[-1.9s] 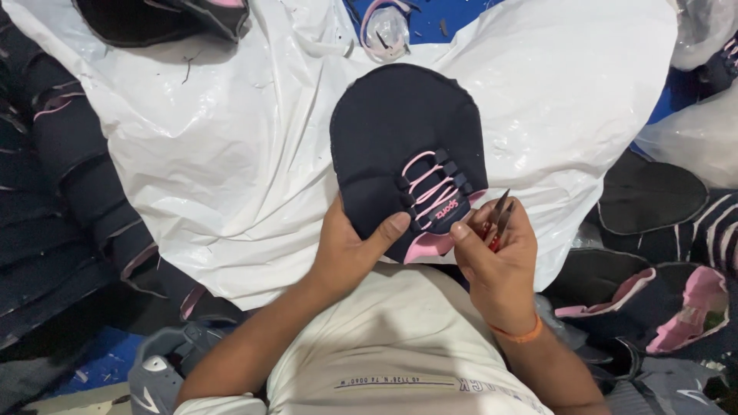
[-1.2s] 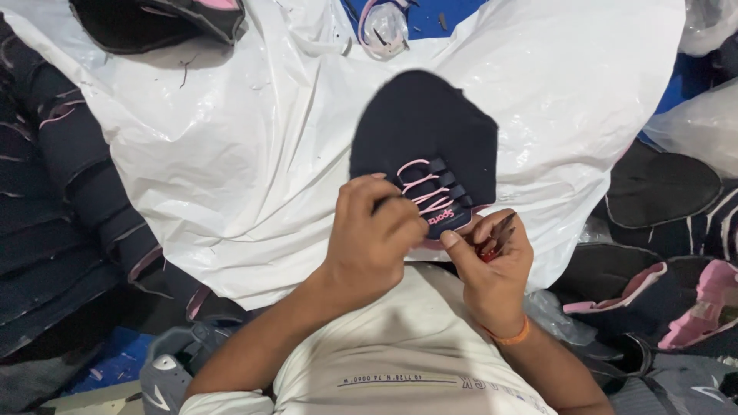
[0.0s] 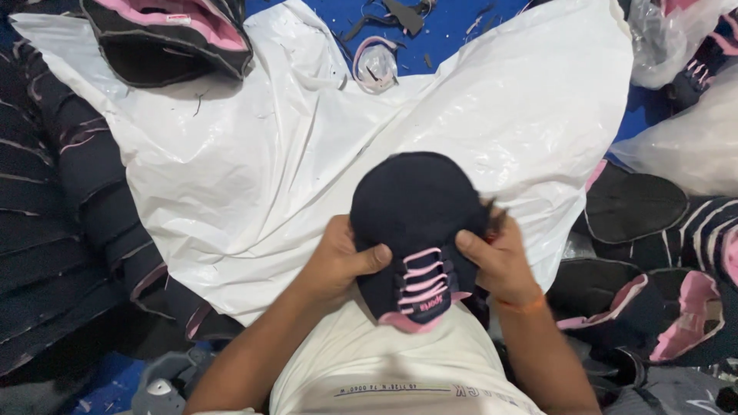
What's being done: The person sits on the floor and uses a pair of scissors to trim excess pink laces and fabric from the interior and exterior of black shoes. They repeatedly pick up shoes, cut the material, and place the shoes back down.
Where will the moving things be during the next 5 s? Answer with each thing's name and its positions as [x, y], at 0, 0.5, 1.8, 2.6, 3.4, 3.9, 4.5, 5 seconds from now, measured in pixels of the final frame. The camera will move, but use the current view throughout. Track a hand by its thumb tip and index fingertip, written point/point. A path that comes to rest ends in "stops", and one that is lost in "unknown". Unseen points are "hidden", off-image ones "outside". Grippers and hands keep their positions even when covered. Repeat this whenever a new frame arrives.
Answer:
red-handled thread snips: [492, 219] [506, 187] [525, 227] [608, 210] [579, 205] [583, 210] [584, 215] [565, 207]
black shoe upper with pink laces: [415, 236] [435, 216] [436, 184] [466, 187] [441, 233] [442, 229] [440, 234] [447, 206]
left hand: [393, 249]/[406, 219] [397, 262]/[421, 236] [446, 240]/[450, 228] [297, 172]/[275, 144] [365, 211]/[367, 188] [360, 209]/[372, 183] [359, 209]/[371, 187] [357, 185]/[327, 143]
right hand: [458, 237]/[448, 202] [500, 185]/[469, 179] [485, 226]/[488, 189] [590, 208]/[561, 179] [544, 219]/[529, 195] [560, 216]/[523, 194] [567, 227]/[533, 198] [554, 225]/[538, 192]

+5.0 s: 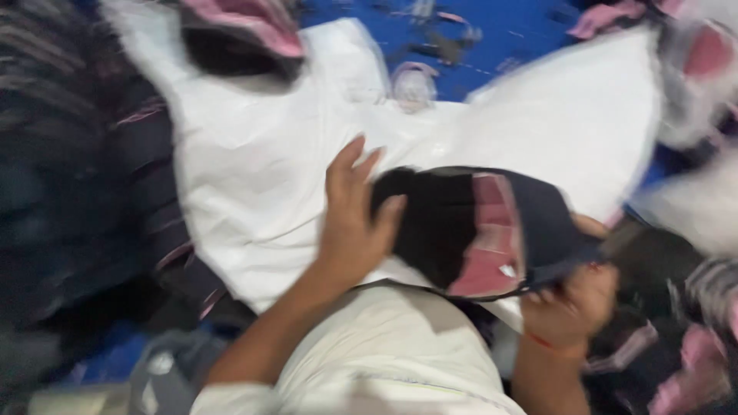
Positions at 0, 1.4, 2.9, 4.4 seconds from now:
red-handled thread snips: [600, 254] [452, 244] outside outside
left hand: [399, 197]/[381, 151] [65, 230]/[81, 236] [437, 13]/[428, 11] [443, 20]/[435, 19]
right hand: [586, 269]/[573, 234] [423, 235]/[423, 229] outside outside

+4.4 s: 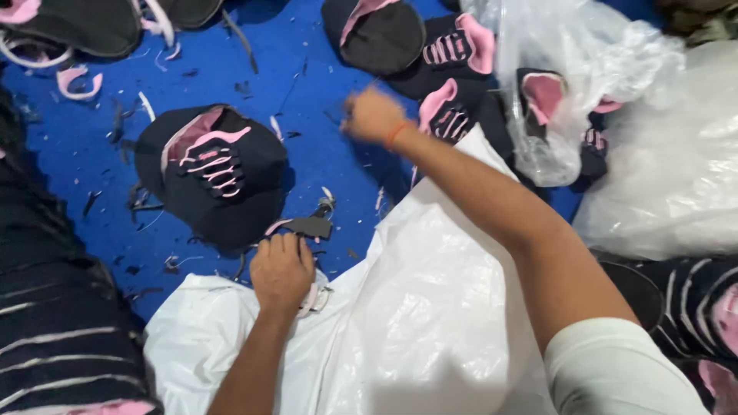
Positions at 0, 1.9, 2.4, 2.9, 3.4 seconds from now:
red-handled thread snips: [347, 113] hidden hidden hidden [389, 114]
black shoe upper with pink laces: [452, 115] [452, 115] [452, 115] [452, 115] [386, 118]
clear plastic bag: [571, 75] hidden hidden [401, 47] hidden

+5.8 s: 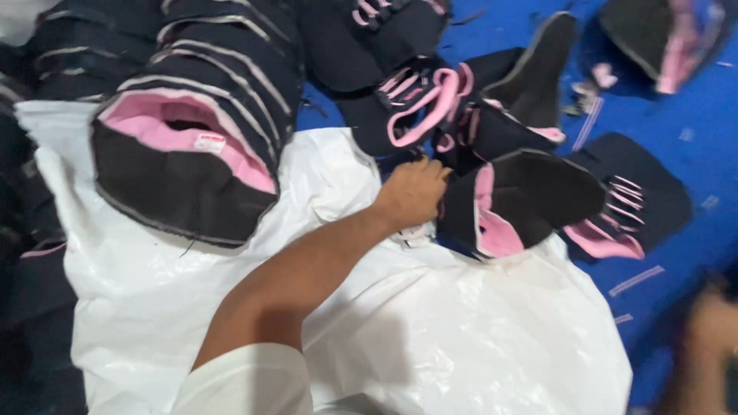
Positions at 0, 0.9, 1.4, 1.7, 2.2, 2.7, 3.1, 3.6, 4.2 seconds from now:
red-handled thread snips: hidden hidden hidden [520, 291] outside outside outside outside outside
black shoe upper with pink laces: hidden [720, 341] [608, 168] [512, 171] [551, 345] outside outside outside outside
left hand: [438, 198]/[443, 179] [438, 202]/[441, 183] [433, 193]/[436, 180] [436, 200]/[436, 177] [420, 209]/[418, 202] outside outside outside outside
right hand: [714, 290]/[718, 297] [662, 350]/[728, 362] [629, 213]/[634, 215] [540, 266]/[537, 255] [631, 400]/[647, 390] outside outside outside outside

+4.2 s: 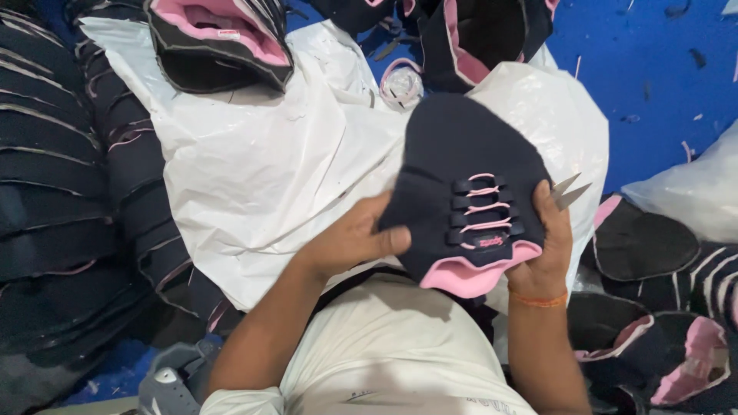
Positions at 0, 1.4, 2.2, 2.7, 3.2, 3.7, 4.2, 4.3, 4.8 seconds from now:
red-handled thread snips: [565, 194] [556, 233] [530, 231] [536, 220] [531, 218] [532, 219] [542, 206] [525, 213] [477, 144]
black shoe upper with pink laces: [467, 196] [460, 200] [444, 205] [440, 208] [435, 210] [436, 211] [445, 200] [438, 191] [370, 134]
left hand: [410, 225]/[430, 189] [384, 214]/[399, 209] [395, 201]/[405, 190] [396, 195]/[407, 180] [407, 245]/[396, 256] [404, 249]/[397, 253] [360, 233]/[409, 196] [387, 207]/[395, 171] [318, 105]/[329, 25]
right hand: [541, 185]/[520, 161] [508, 241]/[503, 208] [486, 239]/[481, 222] [498, 219]/[485, 188] [520, 224]/[495, 218] [489, 219]/[488, 189] [497, 207]/[499, 183] [485, 207]/[491, 188] [427, 147]/[433, 107]

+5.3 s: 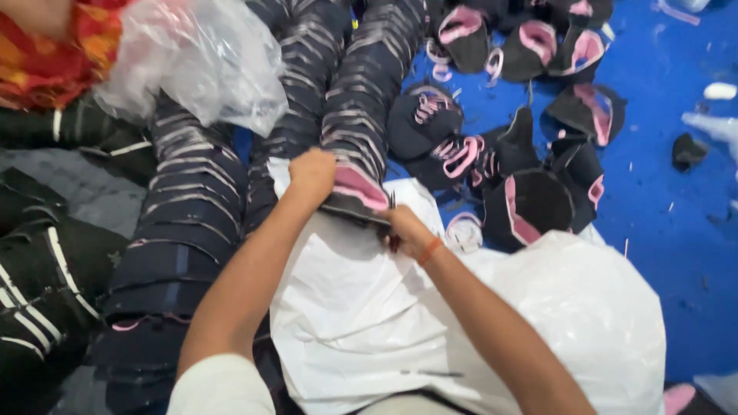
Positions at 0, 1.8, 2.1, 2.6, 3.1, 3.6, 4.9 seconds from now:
red-handled thread snips: [392, 240] [650, 302] [650, 329] [617, 326] [578, 354] [566, 349] [555, 372]
black shoe upper with pink laces: [528, 209] hidden [516, 170] [483, 198] [480, 328] [474, 333] [468, 327]
black shoe upper with pink laces: [353, 194] [327, 180] stops
left hand: [323, 167]/[325, 164] [638, 349]/[729, 327] [492, 203]/[518, 179] [477, 205]/[479, 195] [428, 356]/[446, 306] [434, 356]/[449, 334] [445, 377]/[452, 353]
right hand: [375, 208]/[373, 221] [630, 291]/[622, 277] [634, 315]/[626, 306] [594, 309]/[590, 287] [534, 348]/[535, 310] [530, 344]/[528, 309] [536, 378]/[554, 341]

